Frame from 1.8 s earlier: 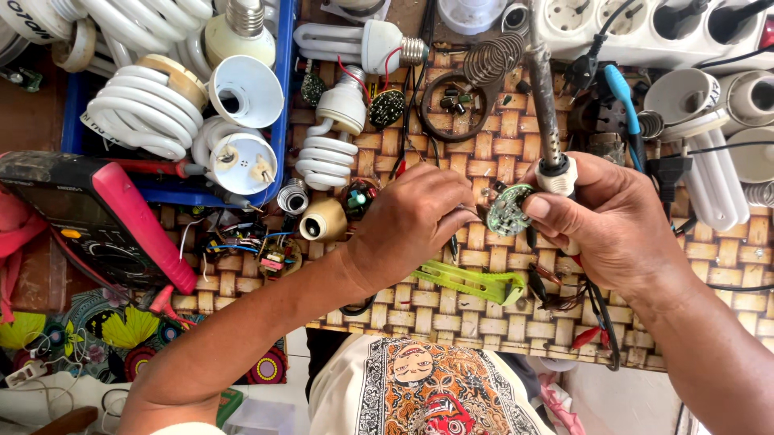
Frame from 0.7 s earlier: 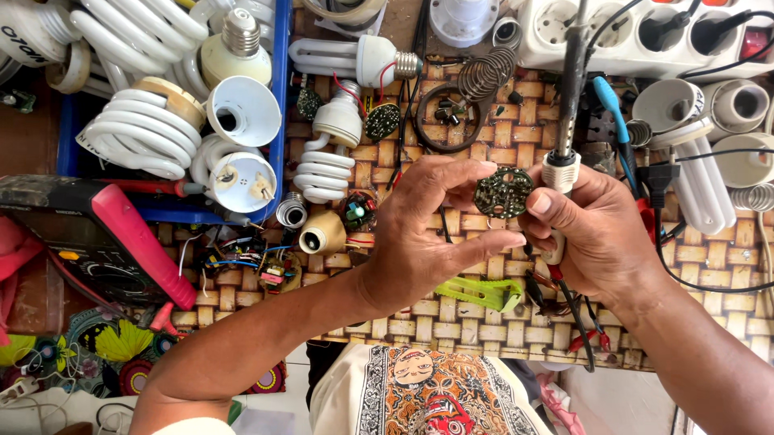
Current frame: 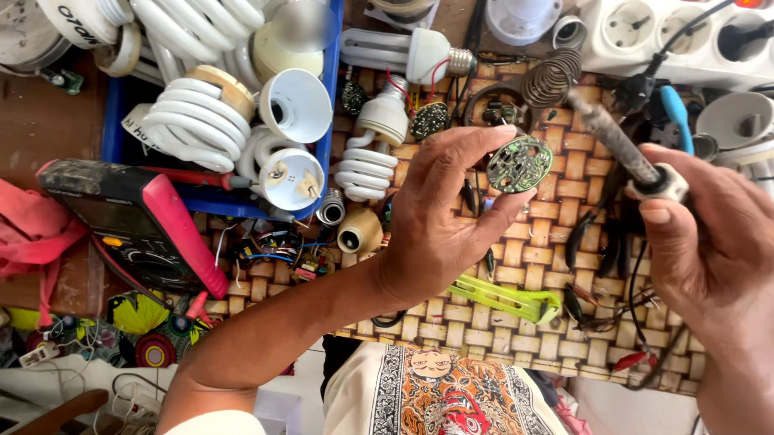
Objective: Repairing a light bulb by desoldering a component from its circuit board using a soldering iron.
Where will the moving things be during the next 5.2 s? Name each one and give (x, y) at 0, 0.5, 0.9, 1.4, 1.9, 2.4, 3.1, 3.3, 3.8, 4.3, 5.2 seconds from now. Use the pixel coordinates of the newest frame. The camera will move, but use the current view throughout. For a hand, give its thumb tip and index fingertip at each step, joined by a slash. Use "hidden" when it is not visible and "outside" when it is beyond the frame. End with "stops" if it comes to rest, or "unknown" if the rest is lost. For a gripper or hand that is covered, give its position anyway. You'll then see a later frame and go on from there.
soldering iron with white handle: (660, 185) (660, 189) (655, 187) (650, 183) (648, 179) (662, 179) (659, 173) (656, 176) (653, 174) (651, 173) (647, 171)
round green circuit board: (519, 164) (489, 120) (492, 117) (493, 116) (490, 112) (496, 118) stops
left hand: (523, 188)/(501, 135) (493, 147)/(470, 96) (490, 144)/(478, 98) (484, 140)/(486, 96) (478, 135)/(484, 89) (480, 142)/(489, 95) stops
right hand: (658, 208)/(643, 163) (632, 206)/(654, 161) (623, 205)/(648, 163) (624, 197)/(651, 158) (620, 196)/(646, 157) (625, 194)/(647, 156) (627, 190)/(651, 152) (629, 192)/(654, 152) (621, 190)/(648, 151) (624, 185)/(650, 153) (620, 176)/(644, 152)

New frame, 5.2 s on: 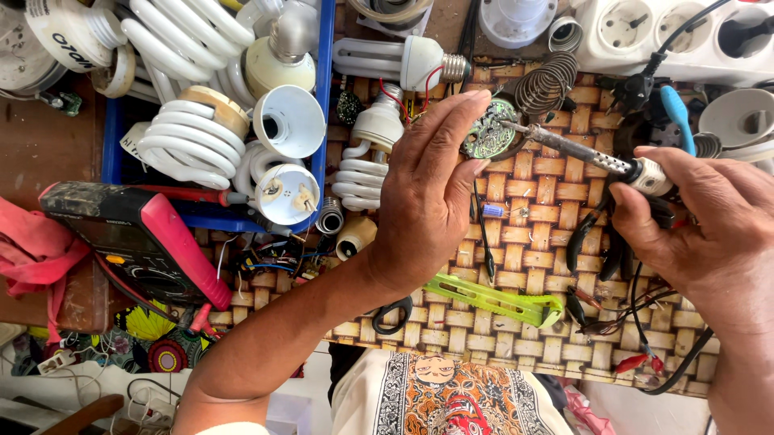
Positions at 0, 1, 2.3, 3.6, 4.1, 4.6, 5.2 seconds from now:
soldering iron with white handle: (647, 176) (646, 178) (663, 183) (607, 214) (605, 224) (607, 226) (602, 221)
round green circuit board: (490, 128) (487, 127) (490, 137) (554, 243) (553, 247) stops
left hand: (476, 152)/(480, 103) (473, 149)/(476, 101) (488, 164)/(477, 123) (566, 282)/(548, 232) (570, 283)/(554, 236) (570, 279)/(558, 239) (569, 278)/(556, 213)
right hand: (619, 182)/(643, 156) (622, 182)/(644, 160) (629, 195)/(659, 158) (578, 242)/(573, 211) (577, 247)/(573, 226) (574, 249)/(575, 233) (575, 245)/(571, 226)

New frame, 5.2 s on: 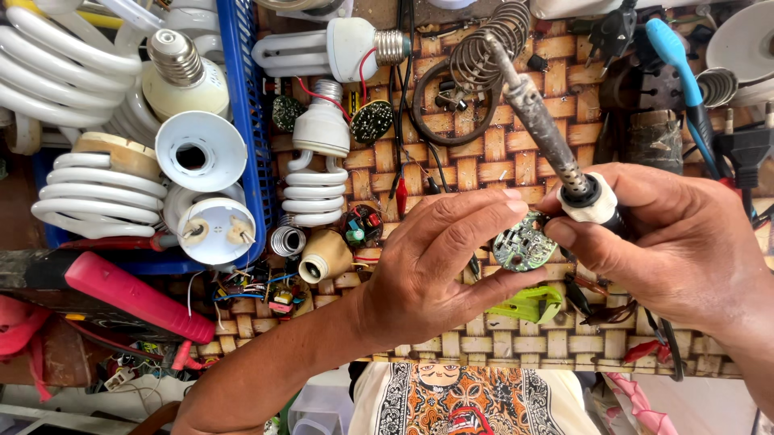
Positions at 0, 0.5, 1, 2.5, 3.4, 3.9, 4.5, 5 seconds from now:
soldering iron with white handle: (588, 199) (574, 206) (594, 198) (630, 165) (631, 164) (623, 165) (621, 162) (646, 150)
round green circuit board: (524, 242) (523, 245) (522, 222) (403, 140) (405, 139) (407, 137) (408, 135) (398, 129)
left hand: (547, 277)/(513, 209) (540, 268)/(529, 219) (519, 244)/(521, 197) (440, 159)/(375, 109) (439, 161)/(380, 113) (445, 163)/(383, 110) (442, 155)/(382, 110) (433, 156)/(371, 104)
right hand: (559, 231)/(552, 209) (538, 240)/(548, 216) (552, 224)/(555, 193) (594, 195)/(627, 129) (597, 194)/(623, 129) (590, 183)/(618, 128) (589, 186)/(610, 135) (613, 179)/(628, 127)

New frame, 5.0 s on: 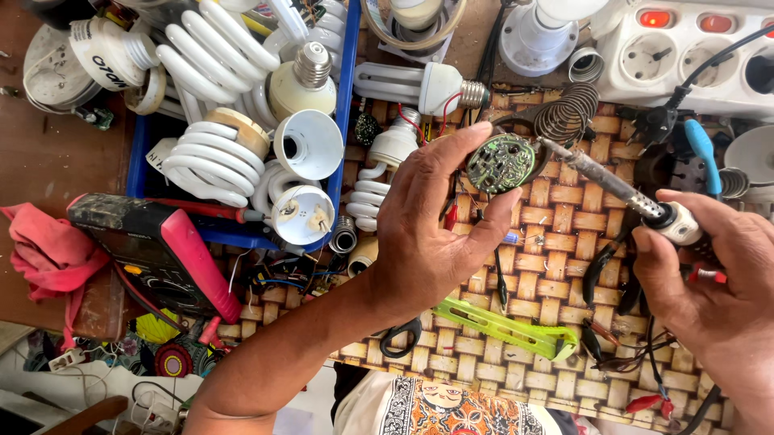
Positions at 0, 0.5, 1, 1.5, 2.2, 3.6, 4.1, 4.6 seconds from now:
soldering iron with white handle: (676, 224) (673, 210) (654, 211) (671, 207) (662, 210) (592, 224) stops
round green circuit board: (501, 163) (501, 164) (513, 181) (510, 181) (475, 193) (501, 234) stops
small blue capacitor: (509, 237) (509, 237) (509, 237) (509, 237) (509, 237) (538, 289) (508, 305) (513, 322)
left hand: (512, 191)/(482, 139) (511, 185)/(488, 143) (516, 221)/(494, 141) (458, 188)/(512, 185) (474, 222)/(479, 179) (539, 311)/(553, 284) (518, 321)/(529, 293) (523, 338)/(530, 323)
right hand: (644, 242)/(661, 202) (642, 223)/(665, 190) (632, 217)/(662, 198) (649, 213)/(680, 201) (631, 224)/(678, 195) (565, 299)/(560, 287) (577, 302)/(555, 283) (553, 322)/(540, 309)

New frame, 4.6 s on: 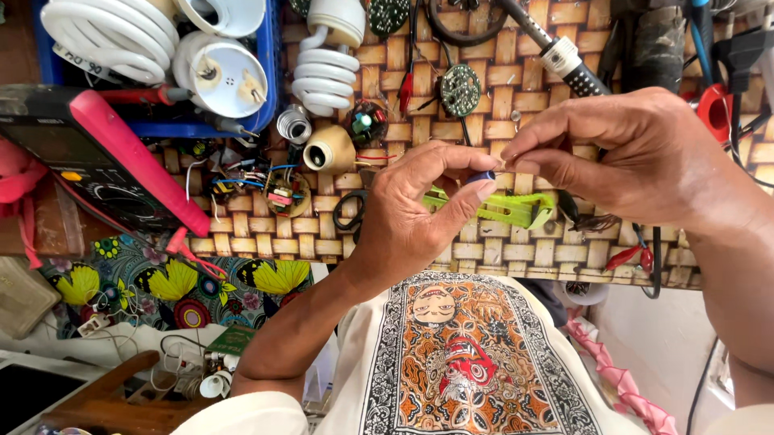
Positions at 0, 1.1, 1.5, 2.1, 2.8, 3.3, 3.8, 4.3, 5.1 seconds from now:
soldering iron with white handle: (562, 58) (562, 58) (562, 58) (564, 56) (530, 87) stops
small blue capacitor: (480, 178) (462, 129) (439, 97) (447, 99) (460, 112) (460, 120) (453, 121) hidden hidden
black-handled needle-nose pliers: (608, 66) (608, 66) (608, 66) (619, 68) (630, 71) (614, 69) (592, 83) outside outside
left hand: (489, 186)/(495, 170) (473, 136)/(483, 120) (447, 104)/(454, 88) (455, 106)/(461, 91) (469, 117)/(477, 105) (474, 126)/(481, 110) (469, 123)/(475, 108) (497, 102)/(506, 79) (524, 48)/(547, 22)
right hand: (521, 168)/(507, 157) (576, 85)/(587, 72) (586, 108)/(620, 62) (575, 92)/(596, 51) (587, 85)/(590, 134) (567, 104)/(596, 128) (578, 117)/(590, 122) (699, 66)/(702, 13) outside

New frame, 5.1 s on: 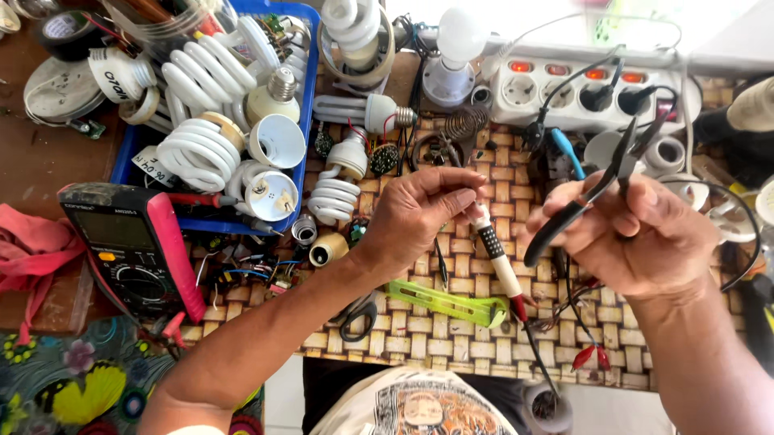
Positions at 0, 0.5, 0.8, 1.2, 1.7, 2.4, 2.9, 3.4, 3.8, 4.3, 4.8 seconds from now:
black-handled needle-nose pliers: (605, 184) (552, 197) (532, 205) (520, 209) (521, 213) (537, 215) (520, 226) (520, 233) (525, 239) (537, 216) (515, 230)
left hand: (474, 200)/(486, 187) (468, 199)/(478, 186) (471, 206)/(480, 197) (463, 201)/(467, 196) (468, 203)/(468, 206) (460, 213)/(472, 208) (467, 224)/(481, 227) (470, 230)/(481, 240) (475, 232)/(487, 240) (467, 228)/(479, 220) (471, 230)/(482, 232)
right hand: (639, 203)/(630, 243) (533, 207)/(555, 204) (526, 214)/(536, 215) (509, 211)/(528, 218) (514, 214)/(536, 230) (530, 220)/(532, 217) (514, 229)/(520, 230) (508, 238)/(526, 231) (517, 240)/(527, 254) (525, 216)/(523, 220) (506, 238)/(522, 242)

